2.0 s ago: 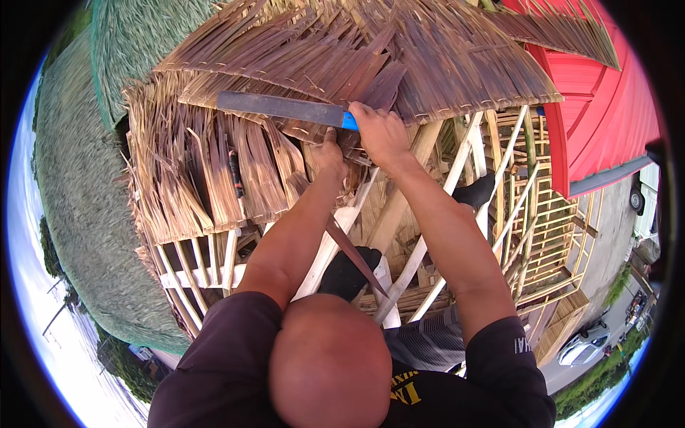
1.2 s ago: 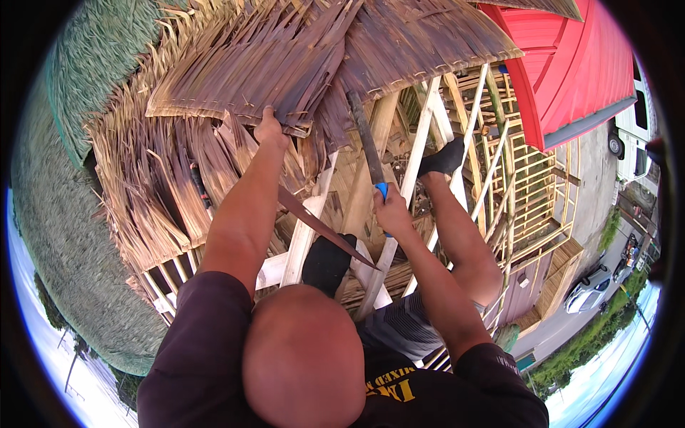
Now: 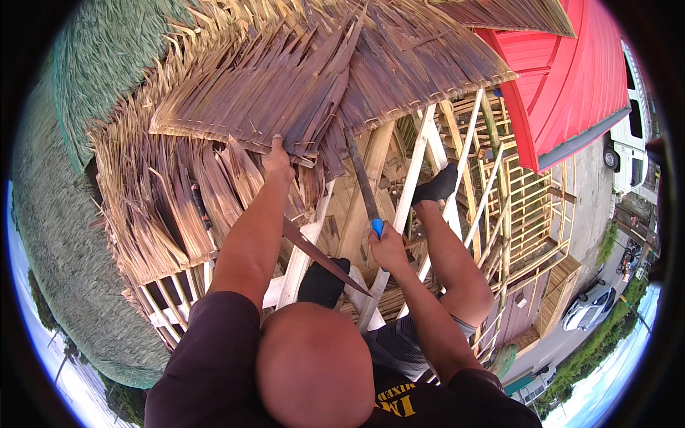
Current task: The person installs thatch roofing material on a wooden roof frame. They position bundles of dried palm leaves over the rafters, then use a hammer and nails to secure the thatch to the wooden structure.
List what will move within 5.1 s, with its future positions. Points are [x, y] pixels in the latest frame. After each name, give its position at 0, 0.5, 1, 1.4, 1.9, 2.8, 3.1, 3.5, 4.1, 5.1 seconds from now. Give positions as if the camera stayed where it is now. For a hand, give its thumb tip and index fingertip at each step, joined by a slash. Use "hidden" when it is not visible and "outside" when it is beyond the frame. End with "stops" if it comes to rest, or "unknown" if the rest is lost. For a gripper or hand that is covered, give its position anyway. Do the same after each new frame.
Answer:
machete with blue handle: [365, 188] [436, 100] [402, 92] [370, 188] [366, 190] [535, 163] [378, 183] [379, 97] [259, 93] [375, 151]
stack of dried palm thatch panels: [257, 96] [259, 102] [260, 105] [258, 102] [255, 102] [257, 102] [259, 103] [261, 106] [244, 117] [260, 95]
left hand: [276, 134]/[276, 142] [278, 136]/[277, 142] [284, 144]/[282, 150] [284, 141]/[283, 148] [286, 144]/[286, 151] [284, 139]/[285, 144] [285, 141]/[286, 147] [282, 140]/[283, 145] [279, 141]/[285, 139] [287, 125]/[286, 133]
right hand: [371, 227]/[375, 229] [405, 115]/[412, 111] [397, 112]/[407, 101] [374, 225]/[381, 221] [372, 233]/[379, 228] [436, 189]/[436, 191] [387, 231]/[392, 227] [356, 125]/[365, 123] [335, 112]/[326, 96] [385, 179]/[390, 183]

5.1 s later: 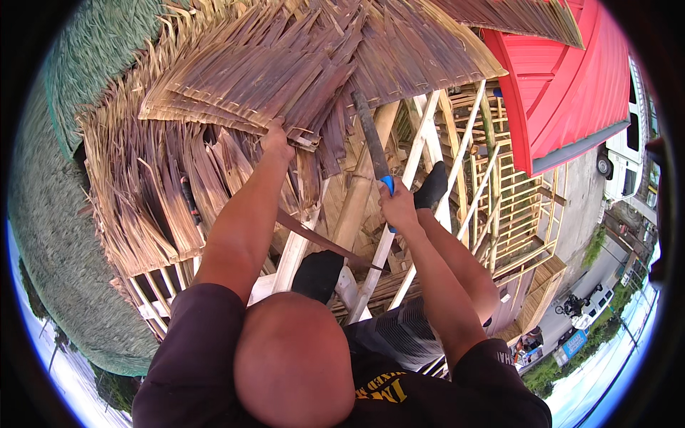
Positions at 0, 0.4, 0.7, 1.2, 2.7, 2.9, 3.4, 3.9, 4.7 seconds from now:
machete with blue handle: [374, 150] [368, 159] [421, 119] [428, 31] [522, 118] [376, 143] [420, 47] [268, 91] [377, 121]
stack of dried palm thatch panels: [255, 83] [251, 82] [252, 86] [259, 86] [263, 75] [262, 75] [267, 83] [242, 74] [268, 67]
left hand: [282, 117]/[281, 125] [282, 117]/[280, 125] [282, 118]/[283, 122] [281, 126]/[284, 127] [284, 94]/[281, 107] [285, 99]/[280, 112] [281, 109]/[281, 113] [290, 106]/[296, 105] [284, 91]/[284, 99]
right hand: [382, 180]/[387, 183] [387, 190]/[395, 186] [381, 151]/[385, 151] [411, 62]/[418, 53] [428, 129]/[432, 129] [377, 178]/[384, 178] [404, 68]/[411, 65] [322, 91]/[314, 78] [378, 140]/[383, 145]

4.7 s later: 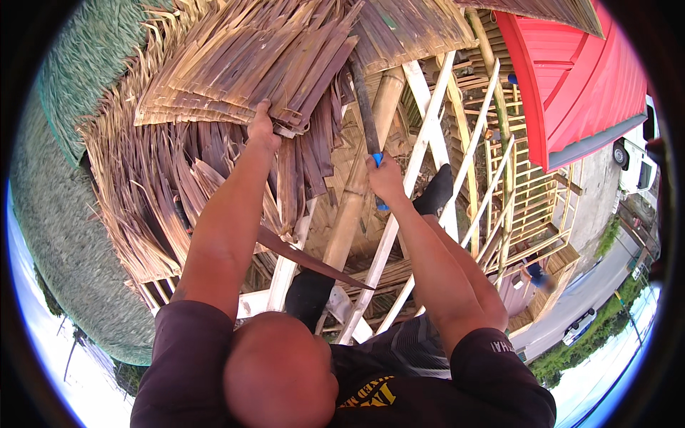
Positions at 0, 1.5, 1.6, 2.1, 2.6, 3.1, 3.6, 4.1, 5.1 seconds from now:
machete with blue handle: [369, 128] [374, 130] [376, 130] [399, 103] [388, 48] outside [260, 71] [264, 68] [439, 26]
stack of dried palm thatch panels: [248, 73] [250, 68] [253, 69] [248, 68] [251, 69] [270, 58] [290, 50] [276, 58] [279, 73]
left hand: [267, 98]/[270, 104] [269, 100]/[271, 106] [270, 101]/[271, 105] [270, 99]/[272, 108] [271, 101]/[273, 106] [275, 100]/[282, 104] [305, 116]/[318, 113] [291, 125]/[309, 123] [286, 127]/[287, 136]
right hand: [370, 151]/[378, 155] [385, 176]/[393, 170] [390, 175]/[399, 166] [402, 159]/[414, 153] [362, 68]/[371, 68] [463, 13]/outside [351, 108]/[343, 83] [337, 122]/[335, 95] [472, 52]/[472, 46]

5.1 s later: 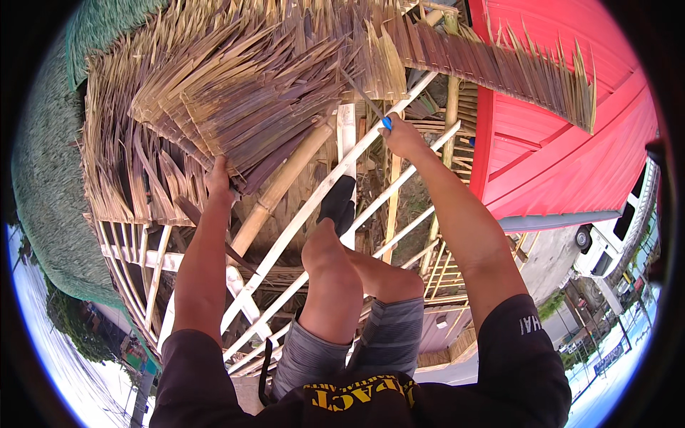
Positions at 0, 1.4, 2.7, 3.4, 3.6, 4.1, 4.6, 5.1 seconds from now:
machete with blue handle: [367, 102] [399, 115] [340, 88] [196, 127] [212, 119] [331, 103] [459, 79] [420, 95]
stack of dried palm thatch panels: [233, 112] [214, 75] [235, 99] [233, 109] [230, 112] [240, 97] [244, 91] [243, 90]
left hand: [224, 157]/[227, 159] [189, 113]/[195, 117] [220, 132]/[221, 135] [243, 133]/[241, 133] [239, 134]/[242, 136] [237, 116]/[237, 126] [236, 112]/[238, 119] [239, 113]/[239, 121]
right hand: [384, 131]/[392, 124] [408, 165]/[411, 159] [319, 109]/[326, 105] [243, 123]/[235, 113] [243, 135]/[242, 124] [320, 135]/[326, 130] [390, 99]/[400, 92] [353, 126]/[356, 126]

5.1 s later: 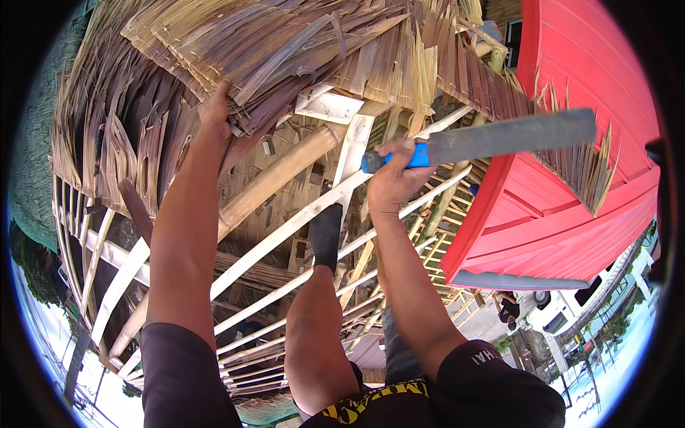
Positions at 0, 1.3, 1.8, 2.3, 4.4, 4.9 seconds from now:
machete with blue handle: [487, 140] [160, 77] [215, 30] [411, 98] [443, 124] [411, 208]
stack of dried palm thatch panels: [244, 53] [239, 59] [233, 52] [251, 36] [246, 35] [239, 35]
right hand: [382, 147]/[387, 149] [209, 75]/[206, 66] [224, 51]/[234, 40] [405, 113]/[403, 122] [419, 129]/[418, 136] [404, 211]/[404, 214]

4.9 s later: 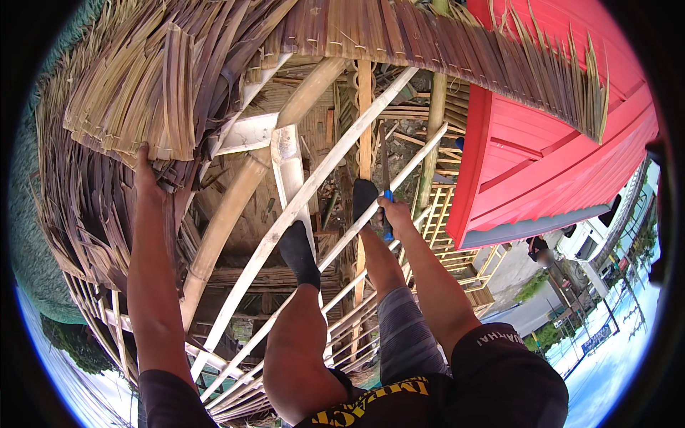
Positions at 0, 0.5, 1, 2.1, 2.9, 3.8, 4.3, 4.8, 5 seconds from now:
machete with blue handle: [386, 193] [406, 134] [413, 58] [443, 12] hidden hidden hidden hidden hidden
stack of dried palm thatch panels: [150, 91] [145, 93] [141, 99] [137, 103] [71, 328] [108, 417] outside outside outside
long palm thatch panel: [455, 48] [455, 48] [441, 32] [440, 13] [344, 150] outside outside outside outside
left hand: [145, 144]/[155, 145] [143, 146]/[154, 146] [140, 148]/[155, 151] [138, 157]/[150, 154] [102, 370]/[85, 362] outside outside outside [241, 417]/outside
right hand: [379, 199]/[380, 202] [396, 130]/[392, 139] [409, 41]/[413, 44] [403, 18]/[413, 18] unknown

